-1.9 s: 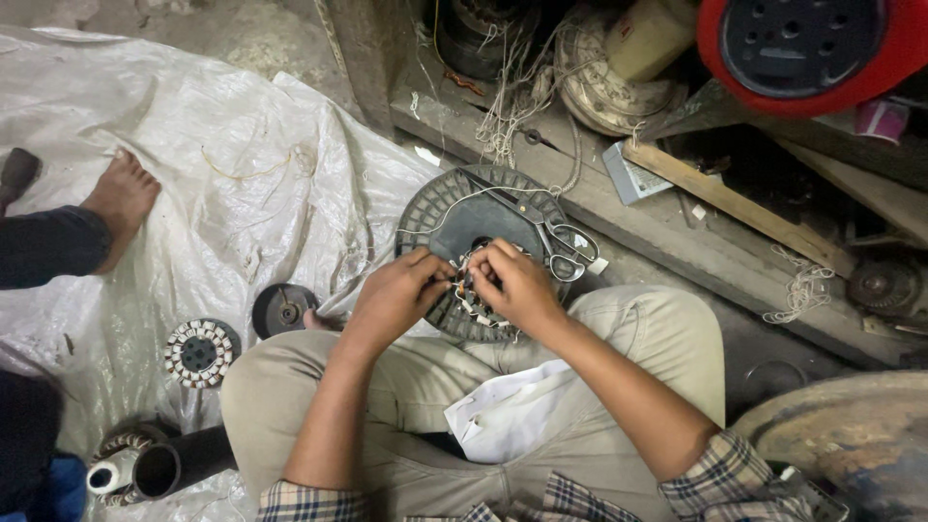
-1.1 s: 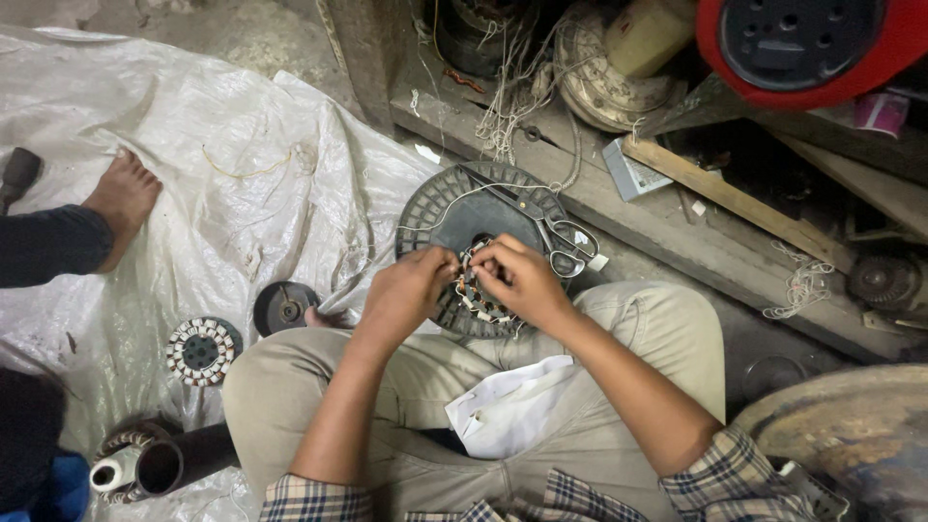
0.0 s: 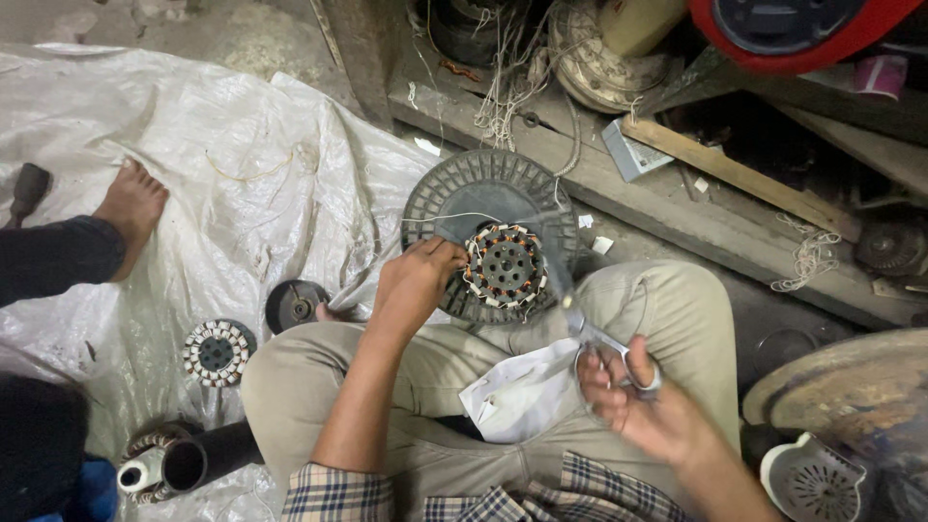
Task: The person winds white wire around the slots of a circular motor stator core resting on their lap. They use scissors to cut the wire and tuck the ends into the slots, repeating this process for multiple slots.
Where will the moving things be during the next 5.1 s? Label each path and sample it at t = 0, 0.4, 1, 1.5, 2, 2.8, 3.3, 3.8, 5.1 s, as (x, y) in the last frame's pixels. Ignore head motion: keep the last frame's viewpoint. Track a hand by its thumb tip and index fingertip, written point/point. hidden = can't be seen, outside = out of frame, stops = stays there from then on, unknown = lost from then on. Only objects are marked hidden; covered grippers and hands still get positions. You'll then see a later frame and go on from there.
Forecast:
large metal scissors: (576, 322) (550, 362) (514, 343) (512, 341) (506, 342) (507, 342) (517, 336) (520, 330) (503, 182)
long white string: (465, 261) (461, 259) (466, 264) (468, 263) (466, 263) (468, 262) (453, 250) (459, 275) (436, 246)
left hand: (458, 263)/(459, 257) (457, 262)/(458, 256) (458, 260)/(458, 257) (463, 261)/(460, 259) (464, 261)/(462, 259) (461, 264)/(458, 261) (440, 240)/(438, 231) (466, 279)/(452, 257) (434, 254)/(445, 231)
right hand: (644, 338)/(590, 364) (650, 380)/(574, 433) (576, 368)/(534, 405) (568, 369)/(528, 402) (534, 372)/(533, 405) (531, 366)/(538, 402) (554, 359)/(531, 399) (552, 362)/(528, 396) (541, 209)/(534, 188)

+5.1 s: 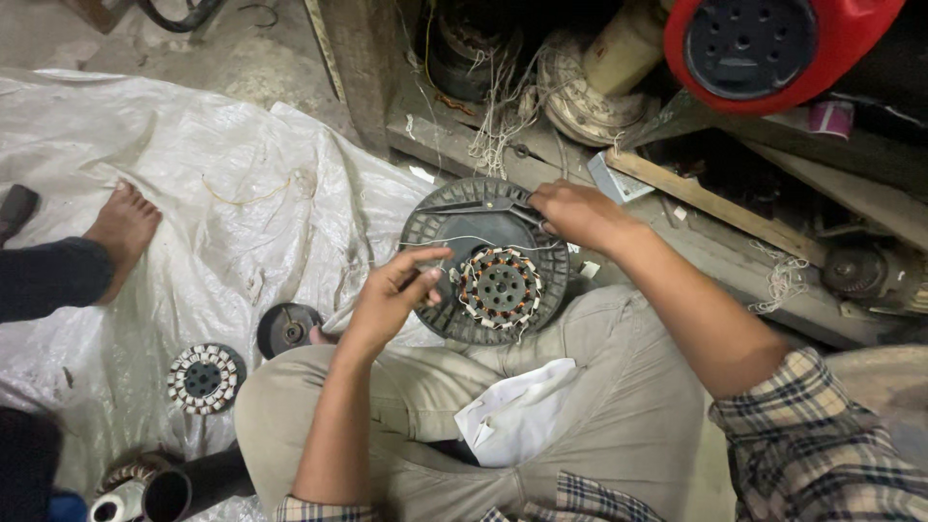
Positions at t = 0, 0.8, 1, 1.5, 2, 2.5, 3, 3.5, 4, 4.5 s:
long white string: (439, 267) (474, 290) (483, 296) (505, 311) (497, 303) (499, 319) (501, 330) (500, 306) (500, 325) (520, 288)
left hand: (437, 275)/(448, 253) (496, 315)/(488, 301) (505, 317)/(492, 303) (497, 312)/(481, 296) (499, 315)/(482, 296) (497, 318)/(483, 300) (501, 314)/(489, 299) (477, 295)/(479, 304) (487, 304)/(481, 301) (493, 313)/(488, 310)
right hand: (540, 231)/(533, 211) (510, 320)/(508, 302) (507, 329)/(510, 310) (520, 322)/(508, 307) (516, 329)/(505, 293) (512, 341)/(506, 332) (510, 345)/(495, 343) (532, 317)/(523, 319) (527, 314)/(509, 344) (571, 298)/(506, 316)

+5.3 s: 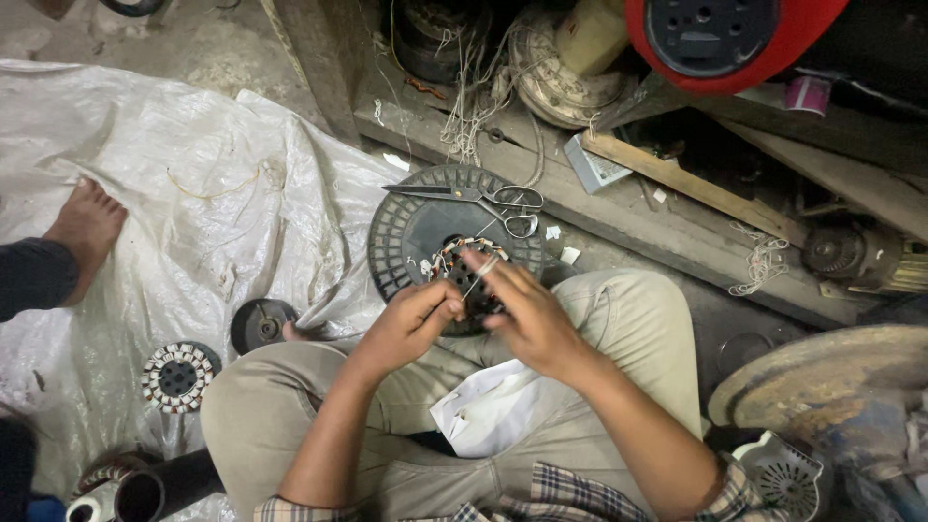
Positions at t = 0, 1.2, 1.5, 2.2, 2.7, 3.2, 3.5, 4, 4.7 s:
long white string: (484, 268) (498, 341) (489, 299) (489, 286) (493, 293) (489, 311) (485, 300) (477, 297) (464, 290)
left hand: (459, 305)/(455, 310) (467, 307)/(461, 311) (465, 307)/(460, 311) (471, 311)/(459, 309) (471, 311)/(489, 278) (474, 316)/(479, 306) (472, 304)/(480, 296) (467, 316)/(479, 281) (473, 311)/(471, 277)
right hand: (497, 323)/(491, 328) (534, 311)/(483, 354) (527, 304)/(484, 310) (531, 276)/(478, 305) (504, 284)/(489, 307) (496, 292)/(489, 327) (495, 287)/(482, 316) (487, 309)/(459, 295) (484, 306)/(460, 289)

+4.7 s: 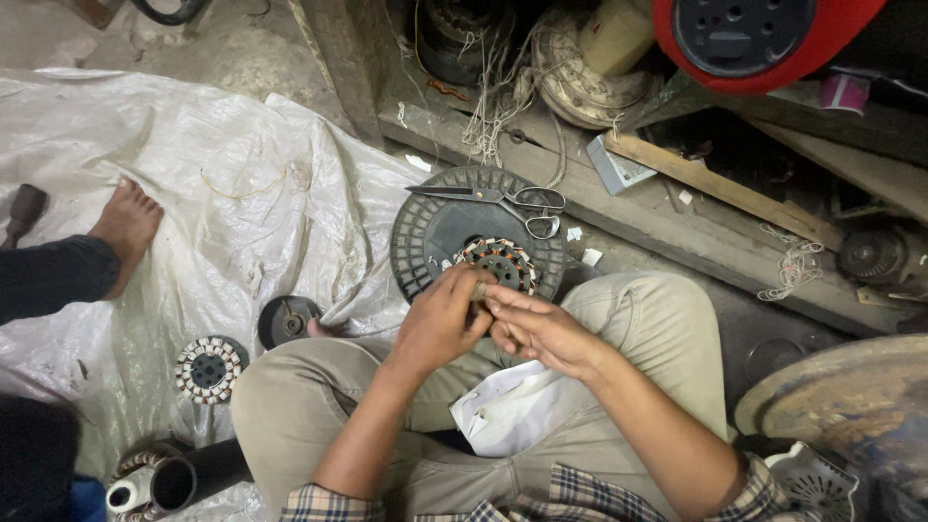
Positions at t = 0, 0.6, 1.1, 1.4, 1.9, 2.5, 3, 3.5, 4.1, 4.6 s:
long white string: (480, 291) (479, 305) (470, 312) (473, 306) (470, 321) (469, 307) (471, 310) (472, 314) (466, 310) (462, 288)
left hand: (488, 312)/(487, 278) (483, 321)/(479, 297) (475, 319)/(467, 308) (479, 318)/(480, 296) (478, 339)/(476, 317) (476, 327)/(477, 296) (483, 307)/(482, 283) (478, 318)/(474, 302) (475, 322)/(468, 308) (468, 298)/(466, 286)
right hand: (499, 308)/(476, 291) (506, 299)/(478, 313) (509, 302)/(471, 318) (515, 295)/(470, 310) (507, 310)/(463, 328) (507, 307)/(470, 310) (501, 297)/(471, 298) (510, 294)/(468, 318) (515, 288)/(469, 314) (542, 274)/(517, 270)

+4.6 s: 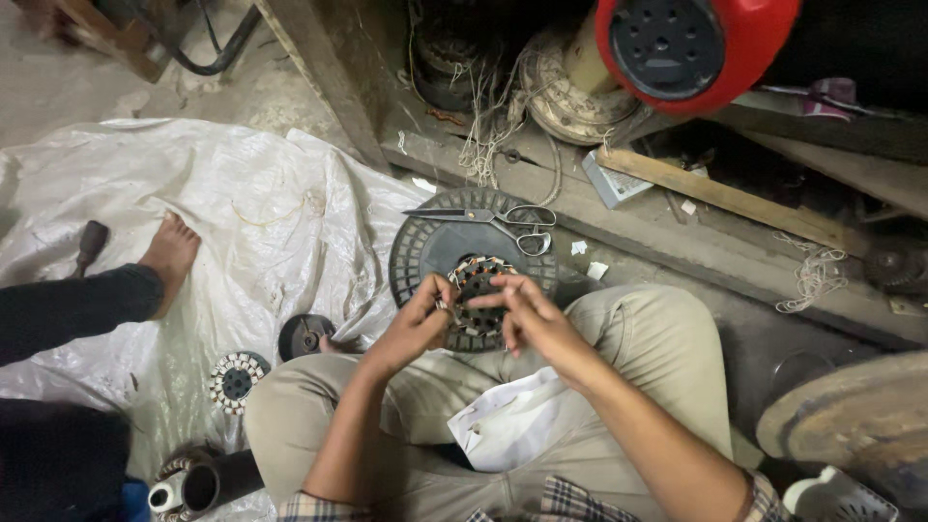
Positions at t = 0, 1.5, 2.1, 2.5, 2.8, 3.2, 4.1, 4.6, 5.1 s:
long white string: (442, 304) (430, 139) stops
short white string: hidden (447, 297) (446, 302) (449, 307) (457, 311) (454, 312) (446, 303) (406, 302) (492, 284)
left hand: (449, 313)/(447, 302) (440, 309)/(440, 300) (437, 304)/(437, 296) (439, 307)/(443, 294) (446, 314)/(446, 305) (460, 313)/(445, 306) (419, 304)/(402, 310) (292, 264)/(318, 294) (421, 295)/(419, 284)
right hand: (516, 289)/(495, 285) (478, 358)/(470, 269) (456, 319)/(461, 312) (463, 314)/(467, 307) (467, 318)/(471, 308) (460, 325)/(460, 313) (473, 309)/(479, 312) (495, 316)/(510, 319) (579, 244)/(602, 224)

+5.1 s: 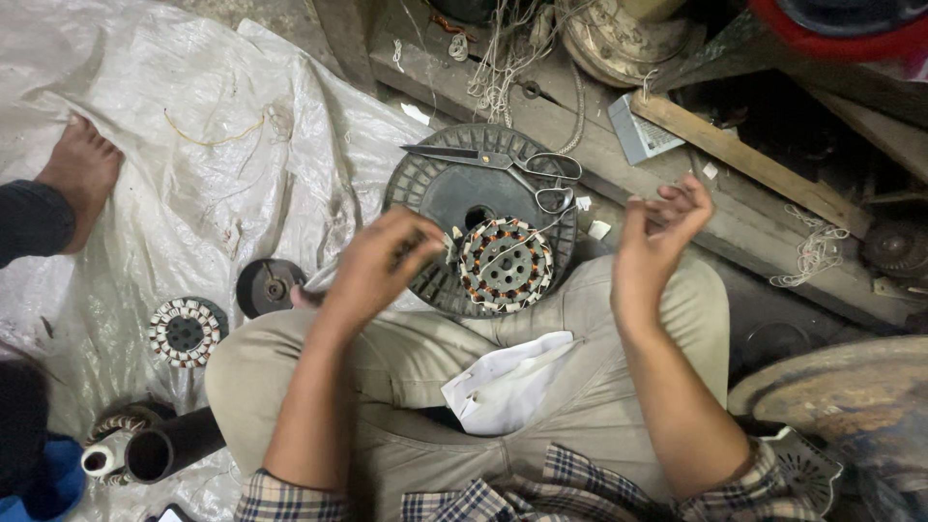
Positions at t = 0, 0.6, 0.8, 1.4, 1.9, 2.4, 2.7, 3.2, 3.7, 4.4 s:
short white string: (522, 239) (533, 230) (540, 227) (481, 265) (485, 258) (512, 245) (514, 246) (512, 234) (485, 256) (480, 254)
left hand: (437, 246)/(434, 232) (459, 265)/(453, 249) (460, 265)/(452, 247) (469, 269)/(460, 255) (469, 267)/(461, 246) (476, 254)/(466, 223) (476, 254)/(465, 223) (480, 263)/(475, 231) (469, 253)/(474, 242) (467, 254)/(472, 242)
right hand: (622, 199)/(653, 178) (481, 278)/(474, 246) (480, 279)/(472, 250) (496, 275)/(496, 258) (497, 270)/(507, 280) (524, 232)/(520, 263) (525, 233)/(521, 266) (535, 210)/(539, 212) (509, 274)/(499, 264) (494, 270)/(488, 261)

